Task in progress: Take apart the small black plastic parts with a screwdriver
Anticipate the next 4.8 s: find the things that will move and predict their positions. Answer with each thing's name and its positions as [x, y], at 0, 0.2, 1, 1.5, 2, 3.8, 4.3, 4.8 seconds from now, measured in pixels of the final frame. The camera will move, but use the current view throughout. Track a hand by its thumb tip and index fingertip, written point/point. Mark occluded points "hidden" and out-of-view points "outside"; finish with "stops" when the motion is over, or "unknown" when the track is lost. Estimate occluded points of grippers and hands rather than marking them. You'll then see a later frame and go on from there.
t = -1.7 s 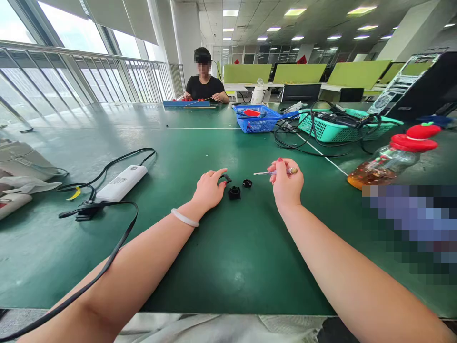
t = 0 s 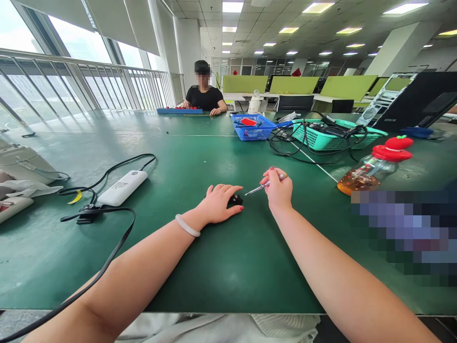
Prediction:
black plastic housing: [230, 200] [234, 200] [112, 244] [89, 232] [94, 240] hidden [103, 239] [98, 237]
square black plastic socket: [231, 197] [231, 197] [231, 197] [231, 197] [104, 240] [100, 243] hidden hidden
left hand: [242, 208]/[243, 192] [242, 206]/[244, 201] [125, 240]/[133, 233] [96, 232]/[105, 219] [94, 239]/[109, 229] unknown
right hand: [270, 166]/[266, 176] [268, 167]/[263, 177] [269, 168]/[262, 178] [266, 170]/[261, 179] [265, 170]/[260, 179] stops

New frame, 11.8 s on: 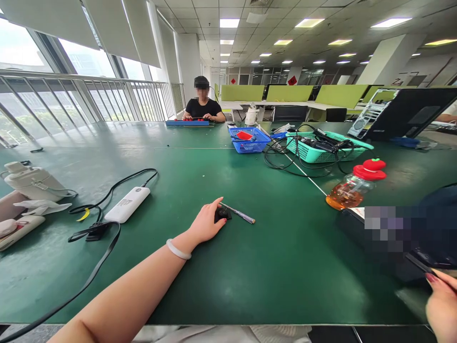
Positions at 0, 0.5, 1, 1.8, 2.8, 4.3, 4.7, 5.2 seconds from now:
clear-handled screwdriver: [239, 213] [239, 213] [239, 213] [239, 200] [240, 226] [239, 221] [236, 224] [232, 226]
left hand: [224, 220]/[223, 199] [224, 221]/[223, 199] [224, 222]/[225, 204] [223, 218]/[227, 209] stops

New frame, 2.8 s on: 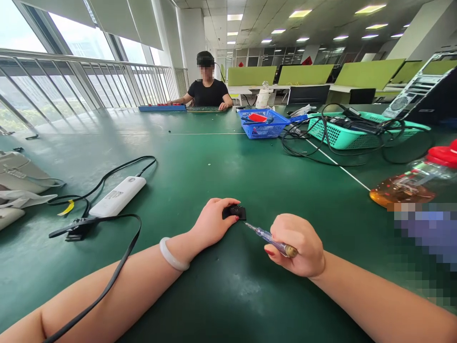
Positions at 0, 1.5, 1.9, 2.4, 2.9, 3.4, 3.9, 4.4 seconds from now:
clear-handled screwdriver: [271, 239] [266, 229] [259, 232] [253, 234] [253, 237] [255, 236] [256, 236] [250, 244]
right hand: [268, 245]/[270, 244] [266, 233]/[267, 235] [261, 238]/[258, 239] [257, 248]/[253, 251] [249, 255]/[253, 252] [251, 249]/[252, 246] [253, 243]/[255, 246] [247, 259]/[250, 258]

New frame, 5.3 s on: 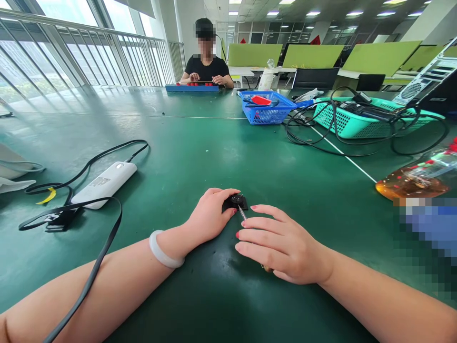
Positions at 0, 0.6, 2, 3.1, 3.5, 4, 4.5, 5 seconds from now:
clear-handled screwdriver: [250, 232] [258, 235] [272, 217] [273, 188] stops
right hand: [257, 256]/[239, 249] [251, 241]/[256, 246] [266, 218]/[265, 221] [279, 180]/[287, 174] [280, 181]/[289, 175] [273, 181]/[282, 181] [281, 180]/[289, 179] [279, 181]/[287, 182]

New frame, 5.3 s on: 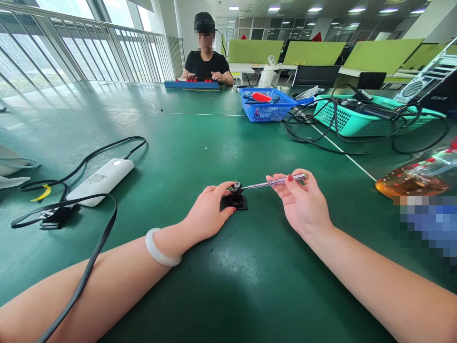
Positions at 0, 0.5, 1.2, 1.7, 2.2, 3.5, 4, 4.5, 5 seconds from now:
clear-handled screwdriver: [275, 182] [281, 181] [271, 196] [276, 204] [271, 218] [267, 197] [283, 183] [286, 189] [278, 186]
black plastic housing: [230, 200] [229, 200] [229, 202] [229, 202] [229, 202] [231, 201] [221, 192] [220, 194] hidden
small round black plastic insert: [235, 188] [245, 188] [245, 188] [245, 188] [245, 188] [245, 188] [245, 188] [243, 193] [245, 193]
left hand: [231, 208]/[235, 184] [232, 208]/[237, 187] [233, 209]/[239, 193] [232, 210]/[239, 194] [234, 211]/[240, 194] [232, 206]/[243, 190] [217, 196]/[232, 185] [219, 196]/[227, 189] [240, 209]/[238, 187]
right hand: [286, 175]/[295, 176] [287, 174]/[297, 175] [271, 199]/[273, 188] [271, 207]/[277, 193] [267, 221]/[270, 216] [266, 199]/[267, 193] [284, 188]/[289, 179] [288, 188]/[294, 180] [281, 187]/[284, 180]

